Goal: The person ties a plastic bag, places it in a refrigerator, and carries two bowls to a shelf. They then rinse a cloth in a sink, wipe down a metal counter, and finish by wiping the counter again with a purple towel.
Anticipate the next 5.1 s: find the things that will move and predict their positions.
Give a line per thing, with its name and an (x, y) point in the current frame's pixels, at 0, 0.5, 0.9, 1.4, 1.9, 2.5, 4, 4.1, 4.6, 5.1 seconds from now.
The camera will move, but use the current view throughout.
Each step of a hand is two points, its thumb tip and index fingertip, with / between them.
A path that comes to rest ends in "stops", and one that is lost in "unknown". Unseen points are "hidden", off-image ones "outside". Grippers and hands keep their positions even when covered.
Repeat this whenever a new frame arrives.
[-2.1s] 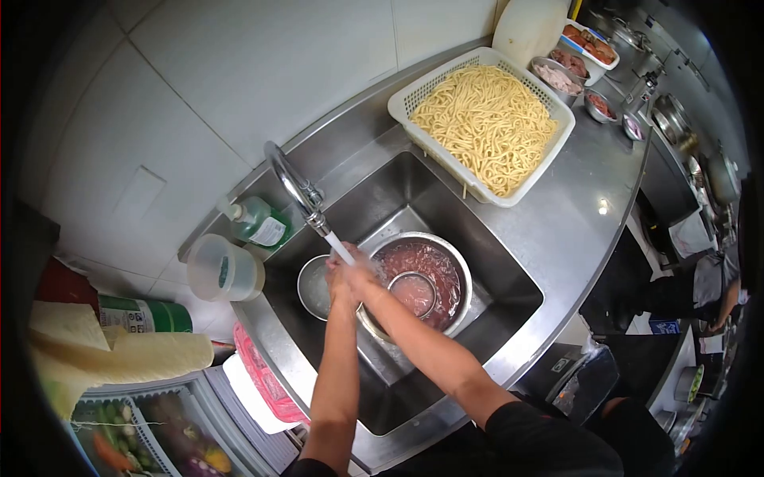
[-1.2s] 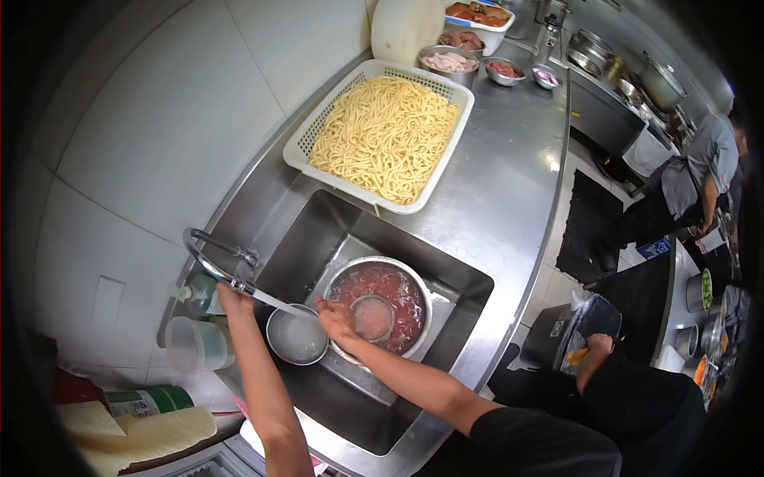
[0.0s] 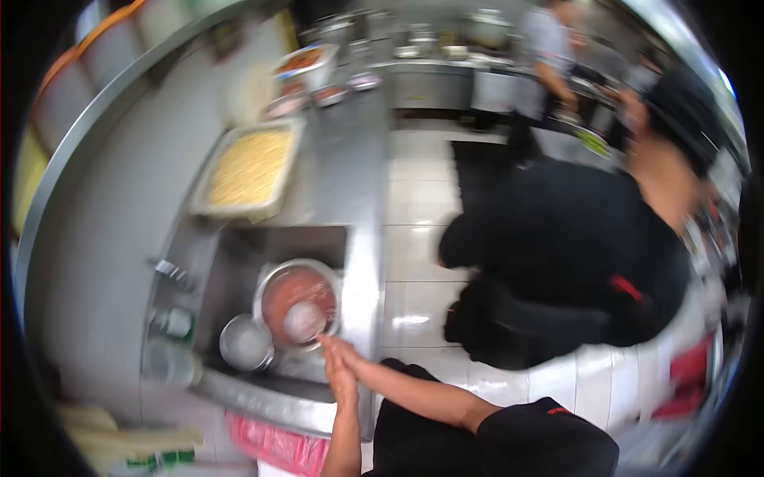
brown cloth: hidden hidden (707, 245) (707, 245) (707, 245) (707, 245) (709, 244) (703, 245) (713, 233) (659, 205)
left hand: (332, 347)/(330, 339) (500, 418)/(500, 411) (566, 400)/(568, 402) (585, 275)/(581, 275) (633, 332)/(628, 334) (635, 330)/(631, 328) (707, 243)/(708, 236) (702, 244)/(701, 237) (713, 224)/(710, 223) (662, 187)/(657, 181)
right hand: (321, 333)/(316, 341) (499, 399)/(484, 410) (594, 432)/(591, 431) (643, 414)/(639, 415) (576, 463)/(573, 466) (649, 403)/(646, 405) (702, 346)/(700, 347) (698, 348)/(696, 349) (685, 351)/(685, 352) (694, 325)/(693, 326)

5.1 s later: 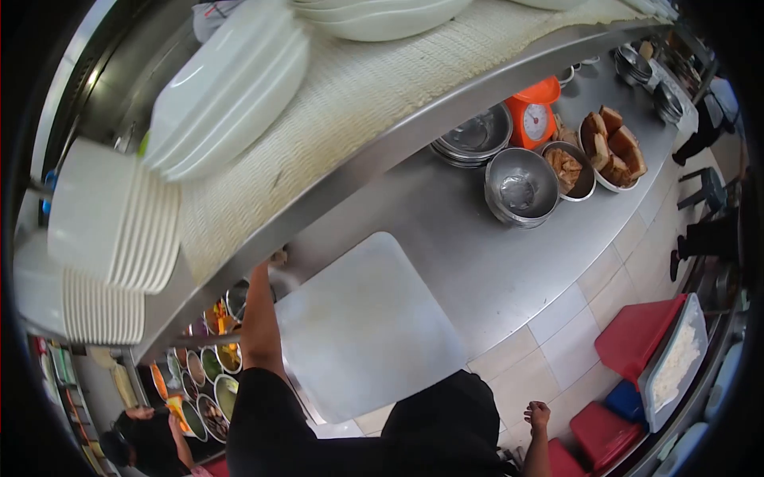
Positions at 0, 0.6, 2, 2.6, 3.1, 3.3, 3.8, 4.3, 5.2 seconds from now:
brown cloth: (278, 255) (413, 192) (584, 227) (631, 132) (642, 102) (668, 168) (589, 302) outside outside
left hand: (258, 224)/(243, 226) (423, 206)/(408, 180) (594, 249)/(594, 234) (642, 142)/(636, 129) (645, 114)/(644, 111) (668, 174)/(666, 176) (588, 293)/(588, 288) outside outside
right hand: (531, 400)/(531, 400) (521, 406)/(520, 406) (587, 387)/(584, 388) (615, 355)/(611, 356) (618, 360)/(614, 361) (627, 343)/(624, 344) (636, 292)/(633, 295) (566, 359)/(565, 360) (435, 391)/(432, 385)

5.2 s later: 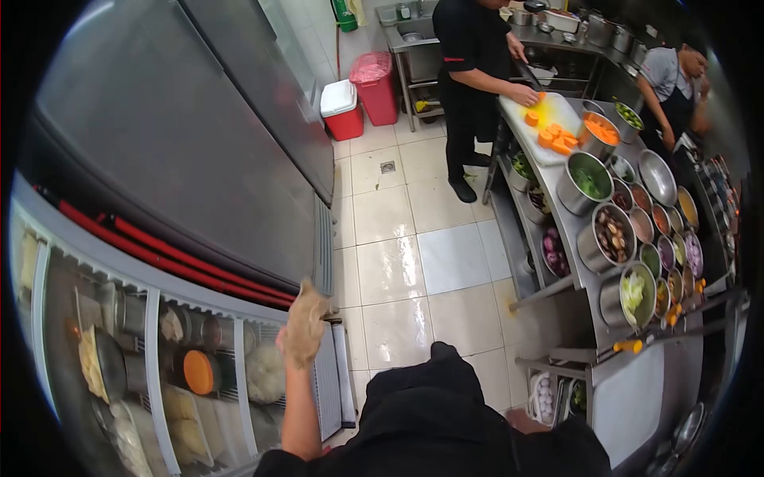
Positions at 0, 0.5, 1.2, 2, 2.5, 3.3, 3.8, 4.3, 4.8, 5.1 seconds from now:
brown cloth: (306, 323) (306, 282) (324, 103) (346, 39) (392, 19) (429, 19) (429, 18) (428, 22) (430, 14) (434, 12)
left hand: (286, 320)/(303, 299) (313, 275)/(310, 264) (324, 97)/(325, 97) (341, 35)/(351, 36) (390, 15)/(393, 16) (425, 9)/(426, 10) (422, 15)/(426, 17) (427, 15)/(427, 19) stops
right hand: (504, 417)/(509, 414) (433, 201)/(437, 201) (466, 219)/(468, 220) (402, 41)/(408, 41) (415, 14)/(424, 12) (434, 19)/(430, 22) (434, 12)/(432, 13) (430, 22)/(428, 26) (433, 12)/(434, 14) (439, 2)/(439, 4)

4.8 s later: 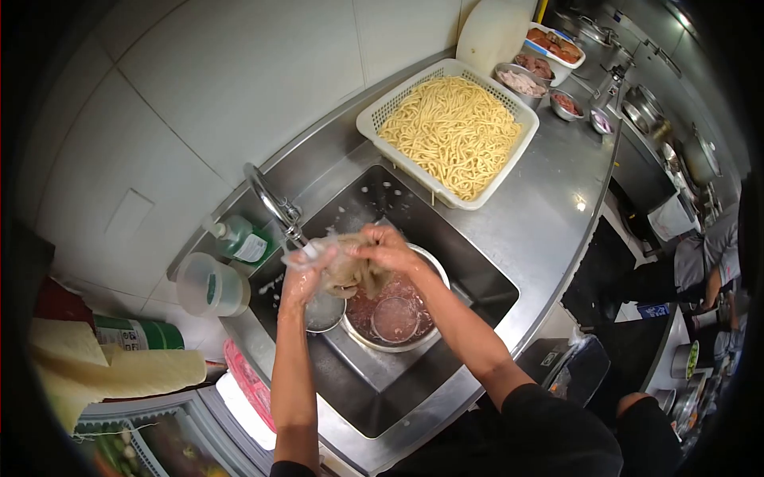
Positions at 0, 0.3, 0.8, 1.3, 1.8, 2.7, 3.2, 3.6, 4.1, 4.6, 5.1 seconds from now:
brown cloth: (349, 265) (362, 260) (367, 260) (367, 263) (336, 269) (344, 283) (342, 313) (352, 322) (354, 317) (351, 275) (345, 297)
left hand: (333, 243)/(335, 247) (336, 254)/(335, 257) (337, 270)/(330, 270) (324, 247)/(323, 251) (329, 251)/(330, 246) (329, 257)/(340, 259) (338, 311)/(347, 323) (347, 340)/(358, 352) (344, 324)/(361, 329) (331, 261)/(342, 253) (344, 285)/(352, 293)
right hand: (351, 249)/(355, 247) (365, 205)/(365, 211) (386, 220)/(402, 222) (391, 267)/(390, 253) (333, 233)/(329, 248) (341, 246)/(334, 268) (327, 261)/(321, 270) (338, 262)/(341, 264) (345, 256)/(340, 270) (366, 286)/(371, 268) (344, 278)/(331, 268)

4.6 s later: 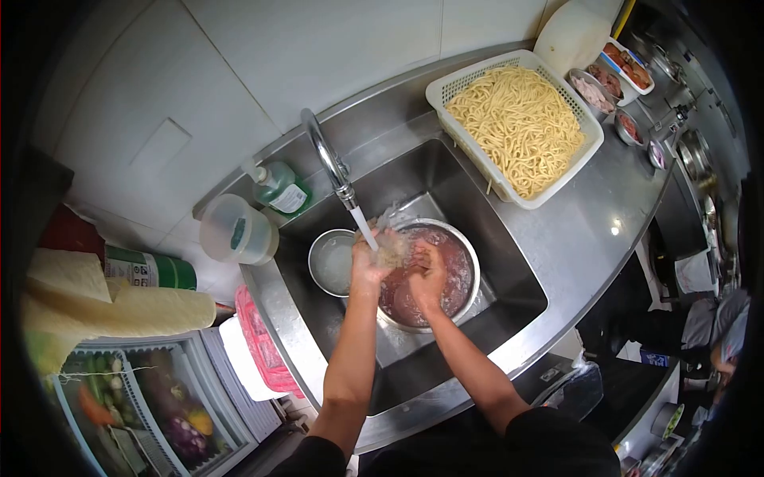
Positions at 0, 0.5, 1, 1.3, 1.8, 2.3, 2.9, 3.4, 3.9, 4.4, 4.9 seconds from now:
brown cloth: (389, 247) (379, 268) (380, 249) (390, 249) (380, 272) (374, 260) (378, 255) (371, 300) (400, 331) (391, 348) (383, 395)
left hand: (372, 227)/(385, 221) (383, 257)/(390, 266) (381, 263)/(374, 252) (369, 228)/(388, 225) (375, 252)/(385, 259) (377, 259)/(372, 247) (363, 234)/(380, 235) (363, 280)/(373, 281) (404, 340)/(398, 336) (393, 347)/(387, 331) (378, 406)/(380, 386)
right hand: (403, 261)/(411, 244) (381, 248)/(369, 235) (388, 243)/(378, 220) (390, 258)/(385, 256) (374, 240)/(369, 223) (379, 253)/(371, 242) (324, 186)/(327, 184) (379, 277)/(402, 256) (413, 331)/(414, 325) (390, 368)/(396, 367) (401, 416)/(407, 405)

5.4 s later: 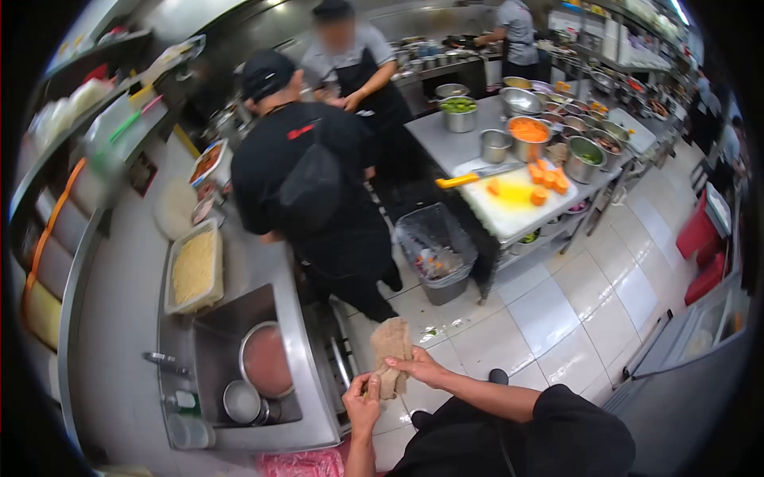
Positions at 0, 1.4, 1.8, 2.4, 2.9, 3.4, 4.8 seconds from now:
brown cloth: (390, 354) (680, 230) (689, 221) (686, 173) (695, 169) (683, 146) (683, 98)
left hand: (376, 376)/(371, 370) (679, 230)/(674, 226) (688, 208)/(685, 204) (681, 160)/(678, 158) (688, 158)/(685, 159) (679, 139)/(680, 144) (677, 92)/(677, 92)
right hand: (388, 358)/(383, 352) (683, 239)/(682, 247) (702, 233)/(701, 233) (697, 190)/(699, 192) (701, 175)/(703, 180) (688, 148)/(687, 153) (683, 95)/(682, 95)

